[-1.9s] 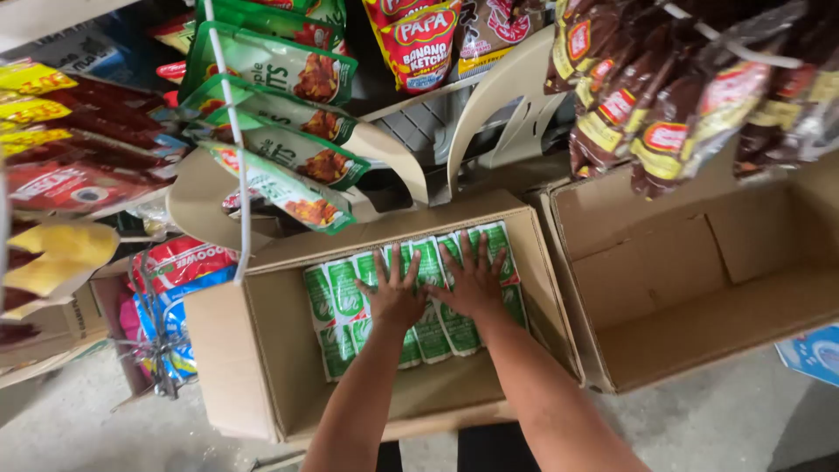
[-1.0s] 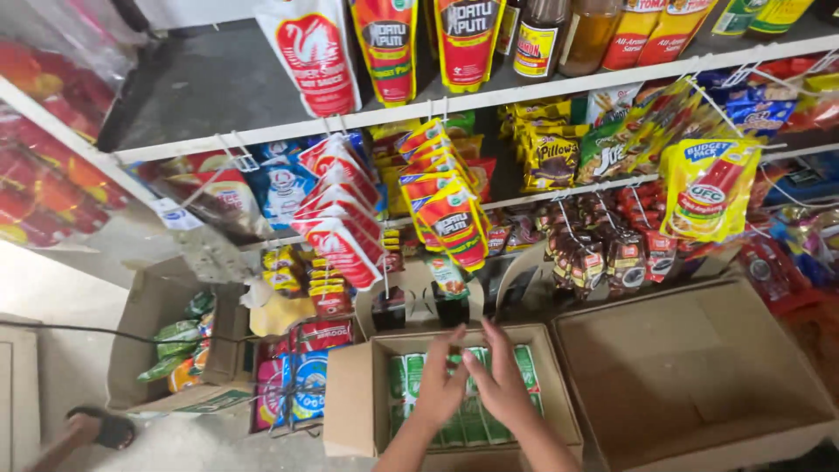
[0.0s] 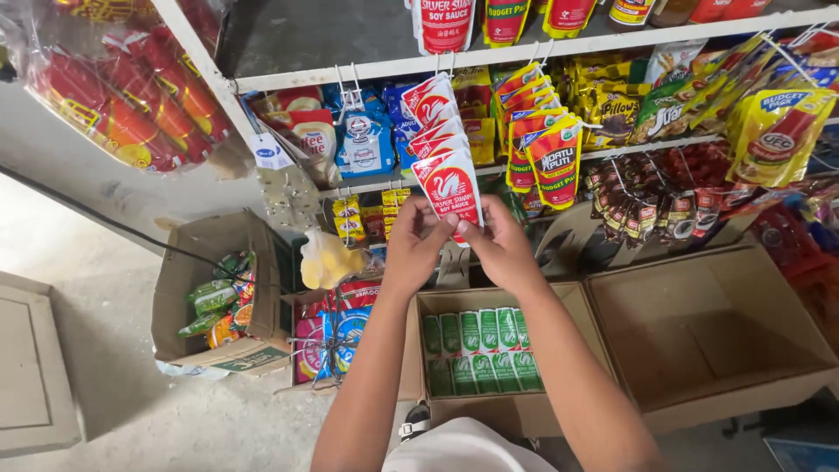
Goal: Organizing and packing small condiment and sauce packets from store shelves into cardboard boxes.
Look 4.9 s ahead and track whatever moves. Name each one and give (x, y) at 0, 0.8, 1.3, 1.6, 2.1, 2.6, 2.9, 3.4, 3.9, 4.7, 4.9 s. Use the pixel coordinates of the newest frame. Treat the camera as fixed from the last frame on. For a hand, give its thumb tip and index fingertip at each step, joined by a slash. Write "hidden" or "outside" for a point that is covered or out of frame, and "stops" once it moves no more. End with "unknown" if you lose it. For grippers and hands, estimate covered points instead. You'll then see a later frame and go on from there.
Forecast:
red and white soy sauce pouch: (452, 194) (485, 265) (591, 314) (612, 320) (585, 341) (577, 356) (574, 349) (579, 349) (586, 356) stops
red and white soy sauce pouch: (439, 153) (439, 153) (439, 153) (439, 153) (439, 153) (439, 153) (439, 153) (439, 153) (439, 153) (439, 153) (441, 190)
left hand: (452, 219)/(443, 207) (488, 277)/(484, 254) (584, 316)/(584, 316) (607, 320)/(605, 323) (580, 349)/(576, 355) (569, 364)/(561, 365) (562, 352)/(559, 351) (569, 355)/(571, 348) (558, 361)/(557, 349) (454, 239)/(441, 236) (434, 211)/(418, 199)
right hand: (459, 223)/(463, 206) (502, 294)/(501, 280) (605, 331)/(600, 322) (629, 338)/(624, 328) (595, 356)/(599, 322) (573, 355)/(579, 354) (568, 345)/(572, 348) (556, 359)/(559, 350) (559, 374)/(557, 360) (502, 257)/(515, 210) (457, 225)/(478, 181)

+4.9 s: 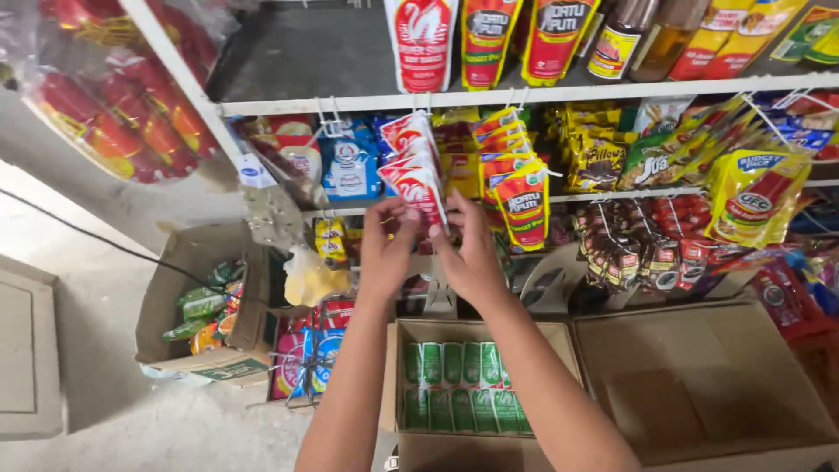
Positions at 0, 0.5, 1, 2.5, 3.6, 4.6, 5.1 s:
red and white soy sauce pouch: (422, 197) (424, 226) (444, 253) (544, 407) (532, 400) hidden hidden
red and white soy sauce pouch: (409, 167) (409, 167) (409, 167) (409, 167) (409, 167) (409, 167) (437, 197)
left hand: (413, 216)/(400, 203) (416, 247)/(412, 233) (434, 276)/(431, 245) (533, 417)/(530, 414) (531, 427)/(524, 427) (440, 256)/(436, 246) (436, 221)/(434, 211)
right hand: (432, 230)/(456, 191) (435, 234)/(428, 232) (455, 264)/(456, 242) (558, 417)/(555, 385) (536, 390)/(558, 395) (470, 284)/(489, 239) (433, 236)/(444, 209)

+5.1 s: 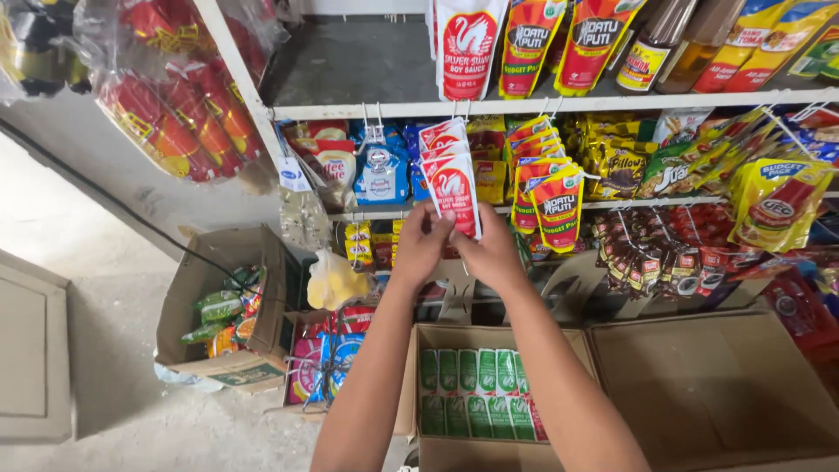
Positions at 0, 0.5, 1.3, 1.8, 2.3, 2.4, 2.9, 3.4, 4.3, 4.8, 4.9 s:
red and white soy sauce pouch: (454, 194) (455, 234) (510, 312) (556, 383) (534, 425) (529, 420) stops
left hand: (452, 217)/(449, 208) (456, 261)/(452, 245) (508, 326)/(508, 317) (551, 391)/(545, 381) (533, 438)/(523, 426) (525, 438)/(510, 424) (524, 432)/(512, 425) (528, 417)/(525, 402) (532, 400)/(535, 386) (435, 250)/(426, 238) (425, 212)/(407, 198)
right hand: (450, 231)/(459, 206) (455, 278)/(459, 251) (518, 332)/(511, 310) (564, 395)/(561, 388) (543, 433)/(543, 430) (544, 435)/(545, 432) (540, 424)/(533, 422) (532, 441)/(530, 430) (532, 413)/(529, 403) (460, 271)/(479, 232) (446, 233)/(478, 188)

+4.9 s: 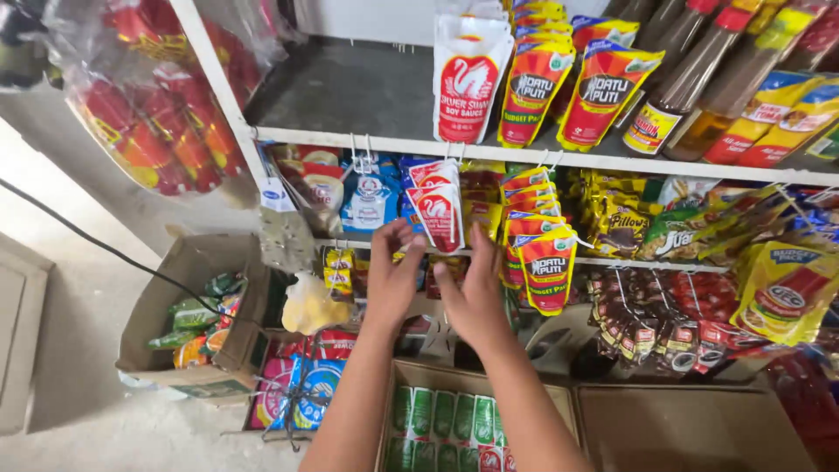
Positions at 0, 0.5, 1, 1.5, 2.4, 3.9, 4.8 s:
red and white soy sauce pouch: (509, 462) (509, 462) (509, 462) (509, 462) (509, 462) (509, 462) outside
red and white soy sauce pouch: (496, 464) (496, 464) (496, 464) (496, 464) (496, 464) (505, 453) (521, 426)
red and white soy sauce pouch: (438, 216) (444, 247) (451, 298) (495, 388) (482, 468) (472, 463) (486, 440)
left hand: (420, 241)/(404, 223) (433, 256)/(436, 249) (442, 314)/(438, 307) (479, 389)/(483, 389) outside outside (515, 455)/(515, 436)
right hand: (438, 267)/(479, 226) (453, 256)/(462, 239) (464, 308)/(475, 287) (496, 406)/(500, 387) outside (503, 468)/(508, 470) (533, 463)/(536, 458)

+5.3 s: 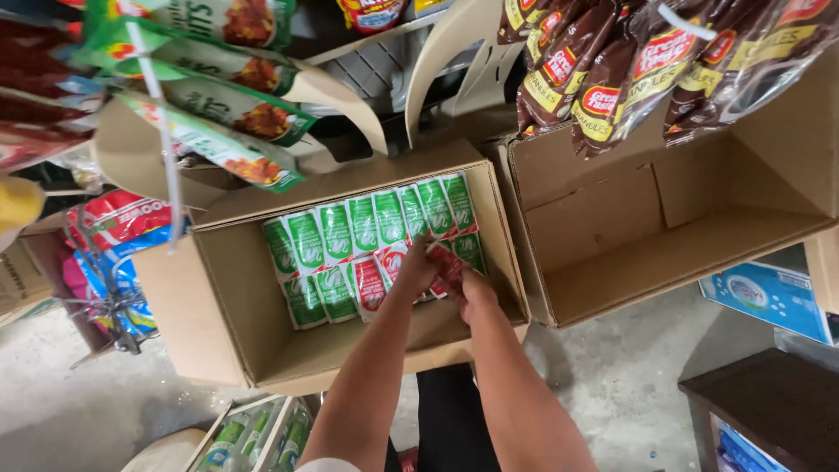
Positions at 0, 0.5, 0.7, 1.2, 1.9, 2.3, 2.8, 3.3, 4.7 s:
red and white soy sauce pouch: (448, 267) (464, 247) (466, 245) (464, 251) stops
red and white soy sauce pouch: hidden hidden hidden hidden hidden (428, 272) (444, 265) (438, 259) (437, 258)
red and white soy sauce pouch: (391, 266) (391, 266) (391, 266) (391, 266) (391, 266) (391, 266) (391, 266) (391, 266) (387, 286)
left hand: (445, 257)/(433, 239) (444, 235)/(448, 219) (450, 242)/(454, 226) (445, 243)/(449, 229) (460, 246)/(454, 226) (414, 255)/(424, 235) (429, 272)/(429, 261) (424, 254)/(417, 240) (392, 263)/(394, 258)
right hand: (462, 260)/(453, 260) (456, 252)/(446, 249) (465, 245)/(449, 236) (438, 258)/(439, 248) (441, 242)/(451, 232) (440, 273)/(443, 275) (449, 256)/(458, 240) (444, 267)/(449, 254) (416, 271)/(422, 267)

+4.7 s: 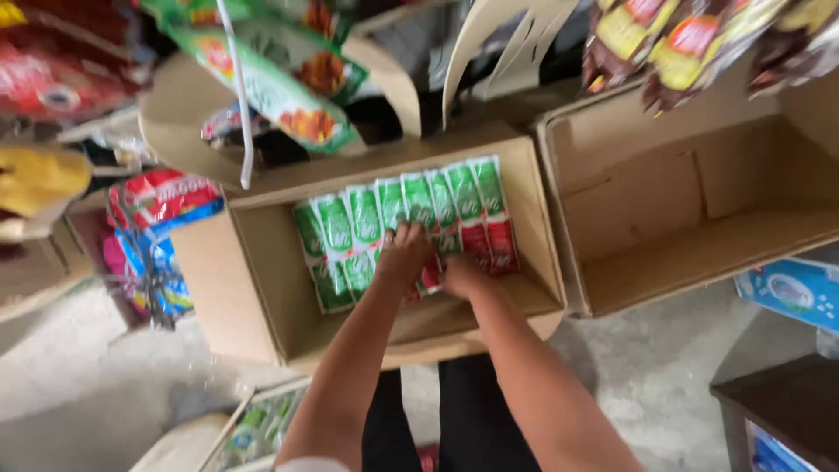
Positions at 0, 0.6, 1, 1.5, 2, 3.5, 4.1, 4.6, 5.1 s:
red and white soy sauce pouch: (427, 271) (449, 261) stops
red and white soy sauce pouch: (397, 269) (397, 269) (397, 269) (397, 269) (408, 272) (432, 269) (430, 266) hidden hidden
left hand: (424, 254)/(425, 249) (441, 271)/(437, 277) (423, 284)/(423, 280) (428, 253)/(441, 233) (399, 259)/(406, 245) (437, 277)/(436, 232) (433, 275)/(430, 239) (422, 271)/(419, 248) outside
right hand: (446, 263)/(452, 260) (461, 259)/(464, 251) (450, 281)/(452, 272) (447, 294)/(454, 285) (419, 290)/(423, 286) (473, 260)/(466, 221) (460, 263)/(449, 224) (427, 277)/(432, 233) outside

